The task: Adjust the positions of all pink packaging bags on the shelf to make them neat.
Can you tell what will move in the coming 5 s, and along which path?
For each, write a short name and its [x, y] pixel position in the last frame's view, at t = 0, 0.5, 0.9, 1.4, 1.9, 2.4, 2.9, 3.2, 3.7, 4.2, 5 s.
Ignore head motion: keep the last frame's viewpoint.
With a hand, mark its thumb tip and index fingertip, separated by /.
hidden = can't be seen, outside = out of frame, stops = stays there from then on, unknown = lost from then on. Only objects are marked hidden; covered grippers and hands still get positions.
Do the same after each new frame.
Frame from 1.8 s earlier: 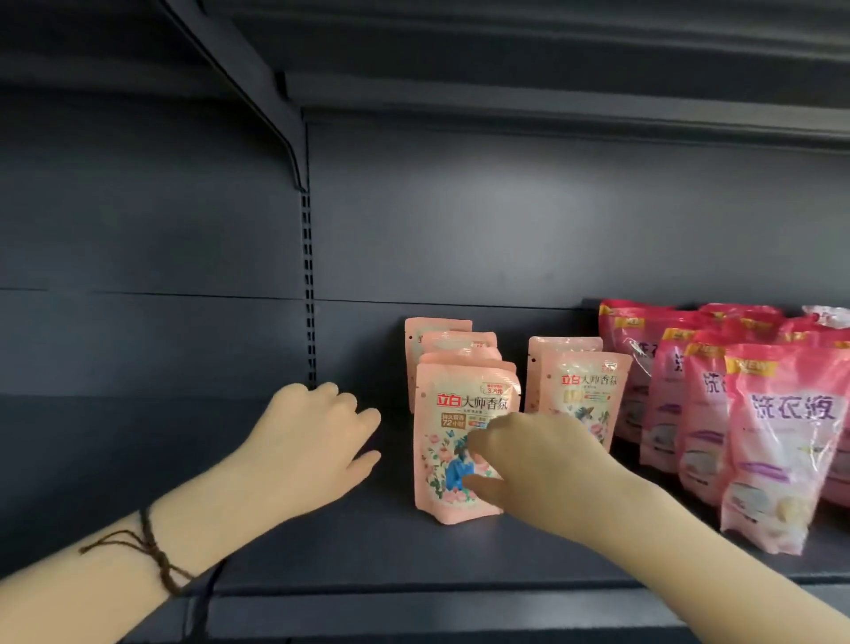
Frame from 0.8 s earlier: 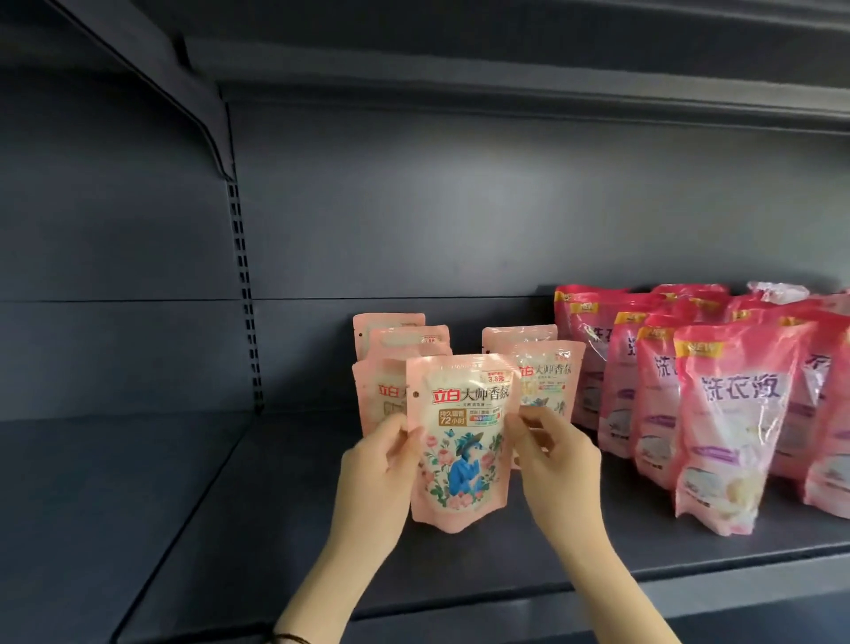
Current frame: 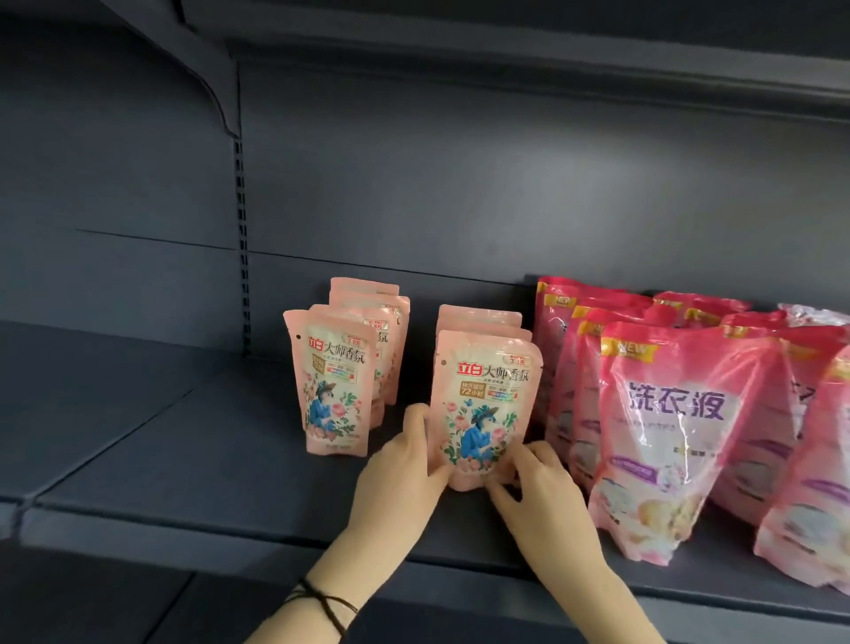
small peach floral detergent pouch: [482, 414] [488, 340] stops
small peach floral detergent pouch: [332, 382] [332, 382] [332, 382] [326, 385] [337, 386] [411, 414] [478, 426] stops
small peach floral detergent pouch: [372, 352] [372, 352] [372, 352] [372, 352] [372, 352] [372, 352] [372, 352] [372, 352] [372, 352] [372, 352] [364, 379]
left hand: [452, 456]/[430, 407] [438, 442]/[418, 413] [296, 427]/[277, 400] [274, 322]/[276, 308] [299, 333]/[306, 339] [372, 347]/[377, 361] [446, 384]/[447, 389] [449, 460]/[439, 451] [426, 459]/[403, 454] [296, 399]/[296, 371] [336, 296]/[341, 296]
right hand: [489, 476]/[500, 460] [485, 472]/[499, 464] [406, 403]/[422, 392] [342, 317]/[368, 303] [358, 333]/[363, 345] [467, 341]/[445, 348] [514, 376]/[507, 389] [486, 477]/[506, 468] [503, 478]/[539, 505] [381, 398]/[401, 376] [364, 315]/[373, 301]

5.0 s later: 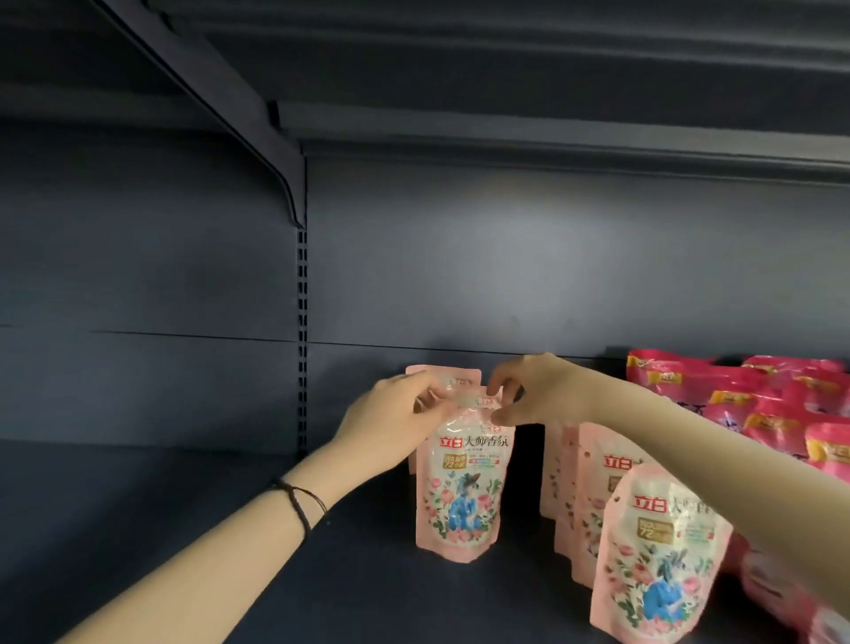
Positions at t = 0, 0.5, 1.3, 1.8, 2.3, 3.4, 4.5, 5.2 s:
small peach floral detergent pouch: [660, 558] [660, 558] [660, 558] [660, 558] [649, 456] [612, 419] [606, 411] [604, 416]
small peach floral detergent pouch: [464, 483] [464, 447] [660, 585] [685, 588] [690, 580] [634, 513] [622, 496] [624, 497]
left hand: [458, 401]/[453, 397] [446, 385]/[444, 392] [647, 485]/[632, 492] [708, 632]/[617, 535] [685, 637]/[621, 558] [625, 514]/[626, 491] [613, 526]/[573, 462] [529, 525]/[500, 497]
right hand: [486, 418]/[483, 398] [489, 380]/[495, 381] [726, 488]/[706, 470] [727, 621]/[807, 519] outside/[779, 549] [627, 568]/[675, 474] [624, 555]/[647, 453] [636, 534]/[620, 503]

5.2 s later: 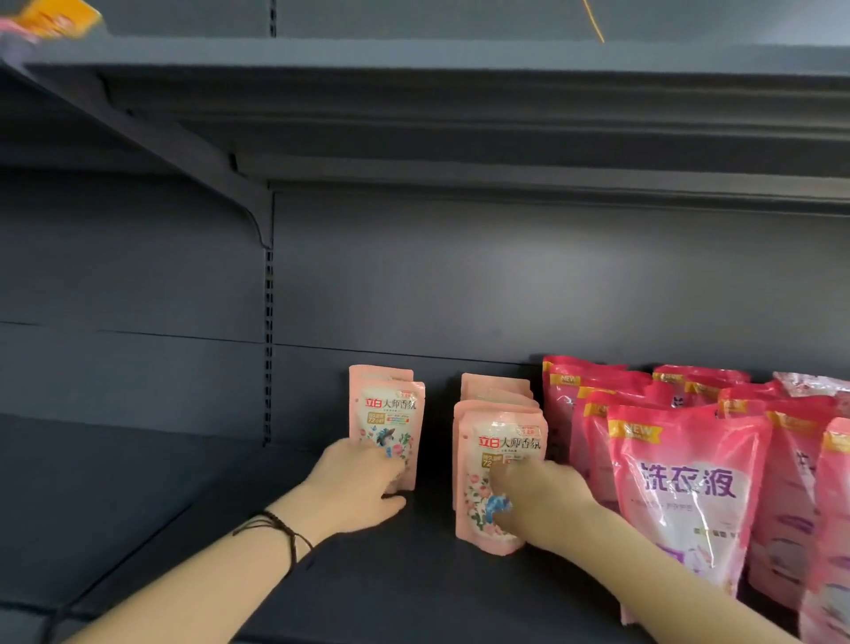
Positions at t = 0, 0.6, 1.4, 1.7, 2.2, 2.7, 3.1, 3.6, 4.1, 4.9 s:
small peach floral detergent pouch: [389, 432] [389, 432] [378, 427] [371, 431] [475, 487] [506, 500] [506, 497] [513, 497] stops
small peach floral detergent pouch: [375, 377] [375, 377] [375, 377] [375, 377] [375, 377] [375, 377] [375, 377] [375, 377] [375, 377] [379, 417]
left hand: [409, 492]/[396, 471] [330, 438]/[330, 418] [364, 376]/[371, 384] [359, 369]/[365, 376] [448, 406]/[462, 418] [475, 468]/[459, 451] [478, 520]/[471, 505] [449, 502]/[435, 489] [330, 446]/[328, 425] [360, 377]/[362, 381]
right hand: [495, 503]/[494, 480] [389, 449]/[399, 431] [414, 381]/[408, 388] [407, 373]/[401, 387] [520, 422]/[502, 435] [528, 490]/[545, 470] [534, 520]/[533, 508] [530, 544]/[551, 568] [386, 443]/[403, 423] [400, 375]/[397, 368]

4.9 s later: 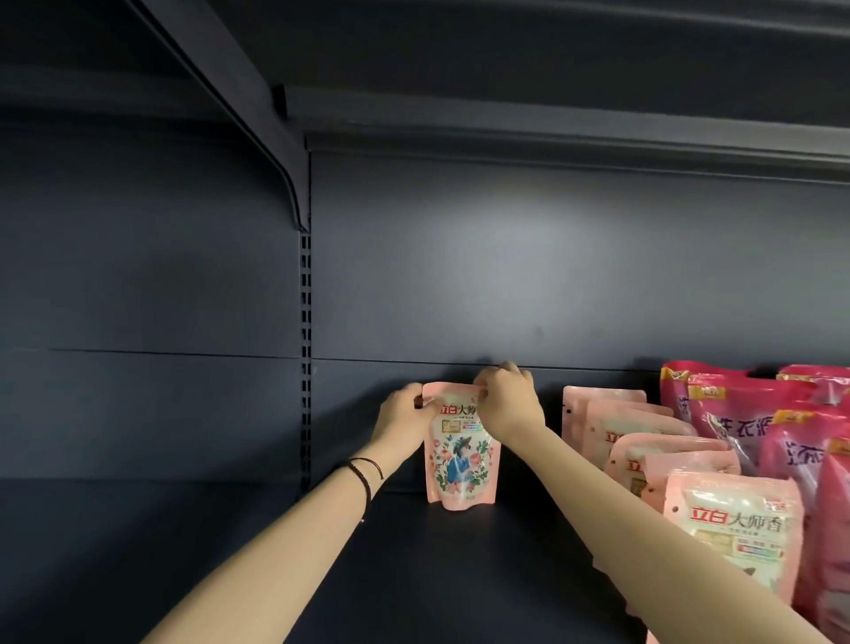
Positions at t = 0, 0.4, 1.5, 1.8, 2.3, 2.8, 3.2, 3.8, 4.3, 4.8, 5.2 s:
small peach floral detergent pouch: [460, 445] [456, 448] [718, 580] [785, 609] [756, 621] [745, 610] [748, 617] stops
left hand: [437, 398]/[435, 401] [429, 400]/[436, 402] [661, 483]/[672, 493] [726, 509]/[736, 513] outside/[707, 638] outside outside outside outside outside outside
right hand: [490, 393]/[478, 382] [486, 417]/[479, 424] [754, 495]/[763, 542] [825, 528]/[801, 552] outside outside outside outside outside outside outside

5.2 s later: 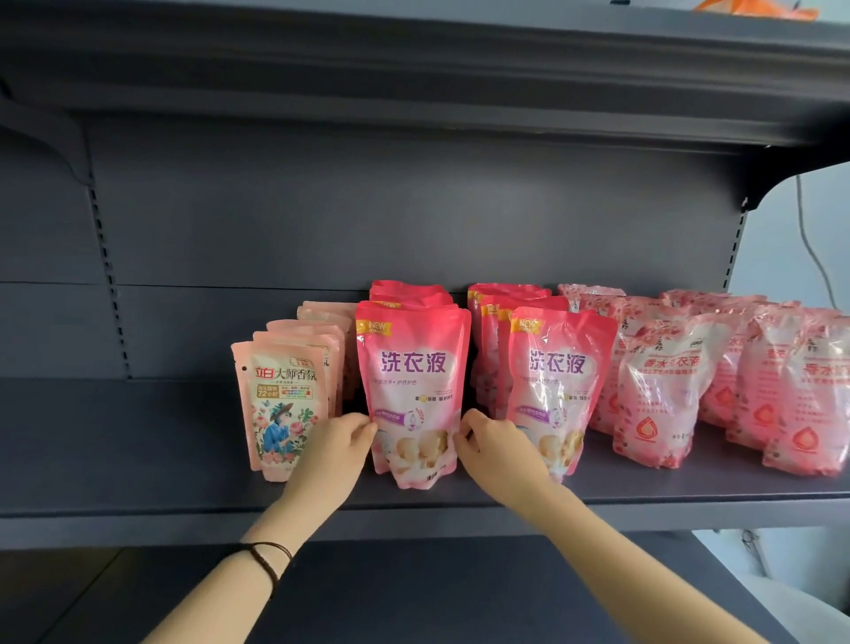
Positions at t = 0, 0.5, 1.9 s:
left hand: [375, 421]/[380, 421] [468, 464]/[437, 455] [628, 363]/[637, 375]
right hand: [458, 426]/[470, 440] [522, 454]/[532, 459] [707, 382]/[700, 412]

